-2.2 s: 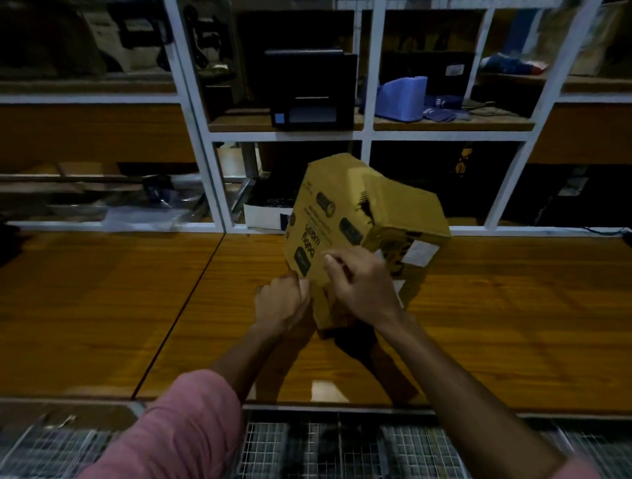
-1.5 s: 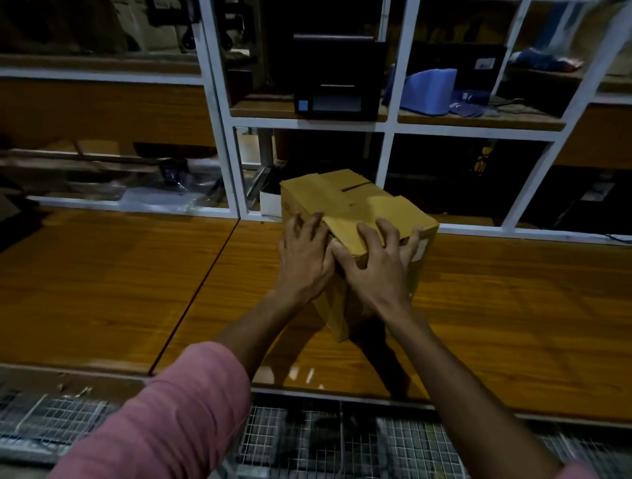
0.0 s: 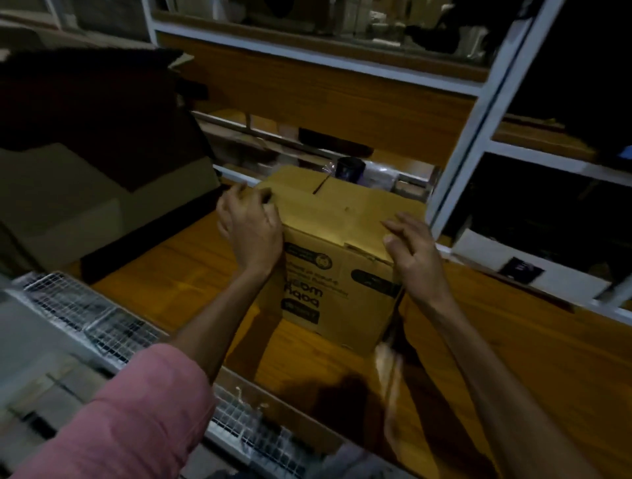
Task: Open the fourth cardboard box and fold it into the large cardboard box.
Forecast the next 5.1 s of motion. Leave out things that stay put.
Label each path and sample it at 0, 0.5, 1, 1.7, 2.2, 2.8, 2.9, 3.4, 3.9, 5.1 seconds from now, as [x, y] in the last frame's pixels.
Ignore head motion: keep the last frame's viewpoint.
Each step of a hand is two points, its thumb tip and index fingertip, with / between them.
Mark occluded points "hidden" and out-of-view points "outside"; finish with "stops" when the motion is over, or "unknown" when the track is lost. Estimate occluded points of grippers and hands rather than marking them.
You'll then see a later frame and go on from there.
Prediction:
small yellow-brown printed cardboard box: [336, 257] [260, 214] [233, 201] [239, 209] [257, 216] [227, 205] [225, 208] [247, 222] [236, 219] [258, 228]
left hand: [265, 205]/[263, 194] [243, 188]/[246, 174] [250, 216]/[272, 189] [253, 192]/[261, 189] [264, 193]/[271, 187] [259, 171]/[237, 185] [251, 177]/[243, 195] [245, 238]/[253, 225] [197, 185]/[204, 175] [224, 179]/[223, 162]
right hand: [387, 235]/[381, 221] [297, 213]/[310, 201] [215, 209]/[224, 198] [277, 201]/[310, 199] [334, 235]/[339, 246] [274, 181]/[270, 197] [253, 202]/[250, 217] [249, 241]/[250, 227] [239, 215]/[241, 239] [289, 180]/[293, 172]

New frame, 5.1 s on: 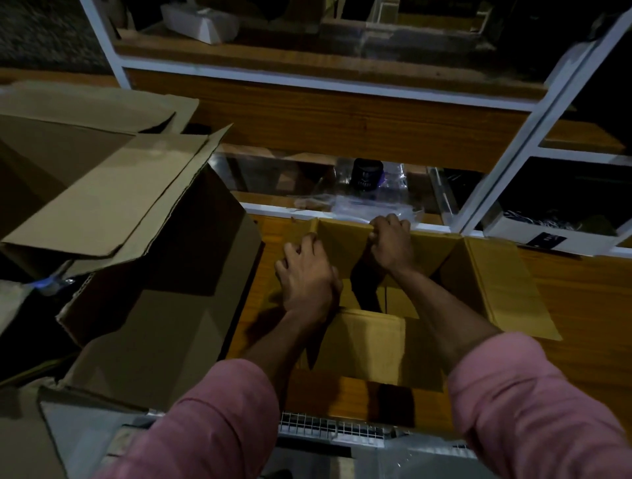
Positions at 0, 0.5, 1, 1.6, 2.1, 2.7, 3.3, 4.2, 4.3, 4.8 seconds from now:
small yellow-brown printed cardboard box: [380, 301] [382, 301] [391, 291] [389, 295] [389, 289] [390, 292] [394, 293] [403, 293] [405, 295] [399, 293]
left hand: [335, 266]/[319, 244] [332, 266]/[321, 253] [331, 264]/[319, 240] [314, 260]/[309, 262] [313, 260]/[307, 260] [356, 313]/[345, 305] [370, 321]/[363, 299] [387, 337]/[377, 280] [387, 341]/[361, 282] [359, 372]/[346, 292]
right hand: [376, 235]/[373, 224] [378, 235]/[374, 222] [365, 262]/[369, 237] [338, 335]/[346, 315] [339, 332]/[347, 313] [372, 330]/[374, 318] [381, 308]/[396, 324] [500, 295]/[486, 302] [500, 306]/[507, 297] [446, 348]/[483, 313]

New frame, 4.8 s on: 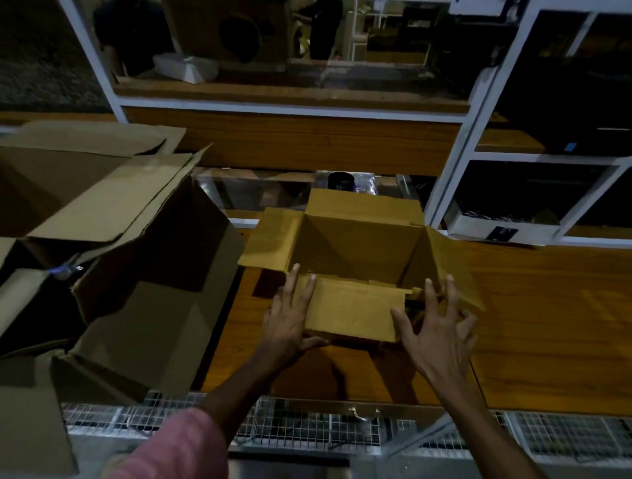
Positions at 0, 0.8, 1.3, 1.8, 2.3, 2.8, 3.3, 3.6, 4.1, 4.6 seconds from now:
small yellow-brown printed cardboard box: [357, 272] [337, 272] [342, 275] [353, 168] [135, 60] outside outside outside outside outside
left hand: [329, 345]/[312, 273] [311, 310]/[299, 251] [306, 298]/[300, 235] [283, 202]/[266, 102] [72, 118]/outside outside outside outside outside outside
right hand: [397, 313]/[428, 284] [359, 324]/[395, 268] [386, 315]/[412, 254] [427, 217]/[490, 112] [259, 126]/outside outside outside outside outside outside

